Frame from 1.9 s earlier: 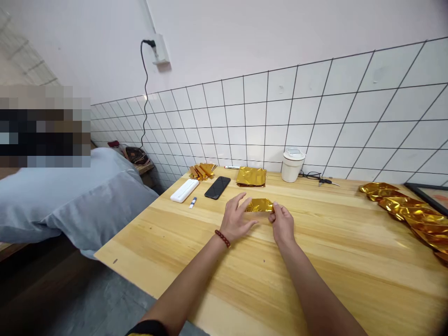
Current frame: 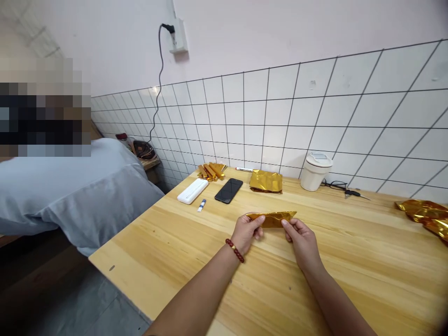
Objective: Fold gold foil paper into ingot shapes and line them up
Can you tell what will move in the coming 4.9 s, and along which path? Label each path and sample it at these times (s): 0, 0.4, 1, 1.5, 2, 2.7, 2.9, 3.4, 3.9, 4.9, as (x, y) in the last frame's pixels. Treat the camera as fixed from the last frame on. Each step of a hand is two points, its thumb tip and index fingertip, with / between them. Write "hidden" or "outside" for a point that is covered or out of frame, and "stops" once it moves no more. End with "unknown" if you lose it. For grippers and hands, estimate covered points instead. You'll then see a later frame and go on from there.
folded gold foil paper: (272, 219) (273, 218) (260, 221) (278, 228) (274, 219) (263, 204) (269, 209) (275, 217) (274, 221) (275, 225)
left hand: (266, 216)/(263, 218) (267, 217)/(263, 216) (262, 213)/(269, 215) (282, 237)/(281, 243) (265, 213)/(258, 217) (253, 204)/(250, 206) (259, 207)/(254, 210) (265, 211)/(259, 215) (270, 217)/(267, 220) (273, 220)/(269, 224)
right hand: (281, 220)/(283, 225) (281, 220)/(281, 221) (281, 225)/(277, 215) (280, 220)/(280, 227) (285, 217)/(288, 226) (293, 215)/(293, 212) (293, 214)/(292, 211) (288, 216)/(291, 225) (280, 221)/(284, 213) (287, 219)/(287, 228)

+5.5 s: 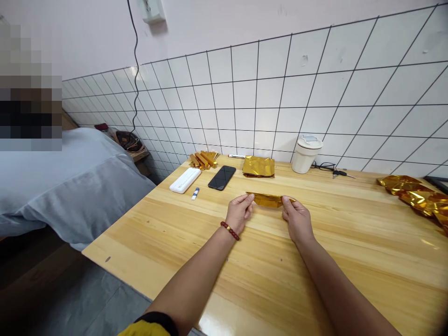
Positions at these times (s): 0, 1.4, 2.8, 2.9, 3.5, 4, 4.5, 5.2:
left hand: (256, 195)/(252, 202) (256, 194)/(250, 203) (263, 200)/(259, 203) (262, 200)/(258, 200) (252, 193)/(251, 192) (255, 196)/(252, 191) (250, 202)/(252, 193) (249, 200)/(252, 194)
right hand: (283, 197)/(280, 202) (279, 198)/(278, 207) (270, 203)/(270, 206) (271, 203)/(270, 206) (270, 205)/(268, 202) (275, 201)/(270, 202) (266, 207)/(270, 198) (274, 201)/(267, 200)

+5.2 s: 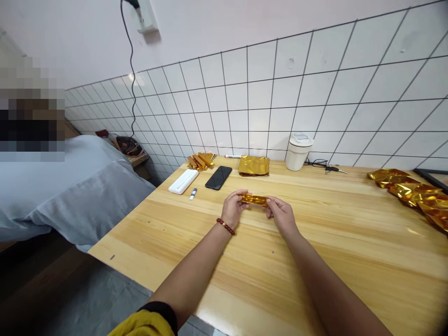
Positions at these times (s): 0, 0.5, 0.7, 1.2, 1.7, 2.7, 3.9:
folded gold foil paper: (254, 200) (261, 195) (264, 194) (265, 193) (269, 192) (266, 192) (264, 192)
left hand: (242, 198)/(245, 192) (250, 189)/(249, 185) (252, 187)/(252, 185) (254, 186)/(252, 181) (256, 186)/(255, 182) (254, 185)/(253, 182) (252, 185)/(251, 182)
right hand: (266, 198)/(260, 198) (276, 192)/(271, 190) (280, 190)/(274, 190) (279, 192)/(274, 189) (276, 192)/(273, 189) (278, 193)/(271, 192) (276, 193)/(275, 192)

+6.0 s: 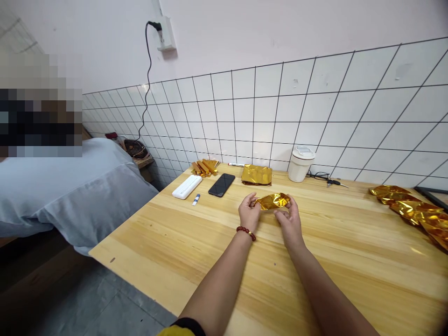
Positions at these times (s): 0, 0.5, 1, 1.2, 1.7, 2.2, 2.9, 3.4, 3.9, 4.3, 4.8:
left hand: (262, 203)/(257, 193) (264, 196)/(262, 194) (266, 197)/(265, 194) (265, 197)/(266, 194) (264, 196)/(264, 192) (262, 195)/(264, 193) (266, 199)/(266, 193) (263, 197)/(260, 191) (266, 197)/(266, 194) (264, 196)/(268, 199) (263, 196)/(267, 200)
right hand: (274, 208)/(286, 195) (281, 203)/(278, 202) (285, 202)/(278, 206) (284, 203)/(276, 208) (285, 203)/(279, 202) (281, 205)/(278, 200) (285, 203)/(279, 203) (286, 203)/(282, 199) (290, 202)/(282, 203) (287, 202)/(280, 204) (286, 203)/(278, 205)

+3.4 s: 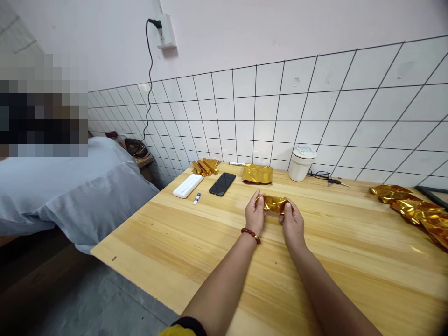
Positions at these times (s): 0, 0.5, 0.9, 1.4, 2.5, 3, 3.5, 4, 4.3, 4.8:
folded gold foil paper: (274, 203) (278, 204) (275, 205) (275, 205) (266, 196) (265, 201) (272, 203) (280, 197) (277, 198) (276, 200)
left hand: (263, 196)/(261, 190) (267, 196)/(267, 193) (265, 195)/(269, 198) (264, 195)/(268, 199) (260, 193)/(262, 194) (261, 193)/(266, 196) (273, 202)/(269, 194) (273, 200)/(268, 196) (273, 201)/(267, 200) (267, 196)/(266, 197)
right hand: (287, 202)/(283, 198) (291, 201)/(283, 202) (288, 201)/(281, 203) (287, 202)/(279, 204) (268, 210)/(272, 197) (285, 202)/(278, 203) (279, 203)/(278, 206) (282, 202)/(285, 203) (282, 202)/(282, 204) (287, 201)/(286, 205)

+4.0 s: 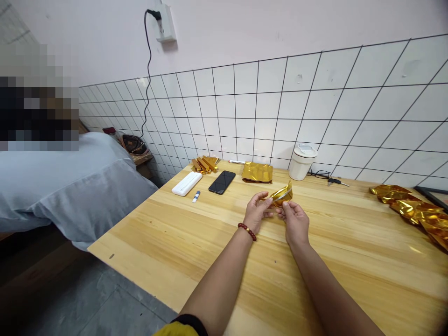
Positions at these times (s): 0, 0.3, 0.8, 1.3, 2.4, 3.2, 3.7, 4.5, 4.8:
folded gold foil paper: (281, 196) (277, 197) (276, 199) (272, 208) (260, 201) (273, 202) stops
left hand: (273, 199)/(268, 194) (273, 200)/(267, 198) (267, 195)/(266, 196) (270, 200)/(265, 197) (258, 194)/(255, 192) (263, 200)/(264, 193) (264, 196)/(264, 193) (263, 194)/(263, 191) (261, 193)/(261, 190)
right hand: (282, 201)/(285, 202) (282, 201)/(282, 203) (287, 200)/(286, 204) (285, 200)/(286, 199) (270, 212)/(266, 209) (283, 203)/(283, 199) (284, 203)/(279, 198) (284, 203)/(284, 195) (281, 204)/(282, 195)

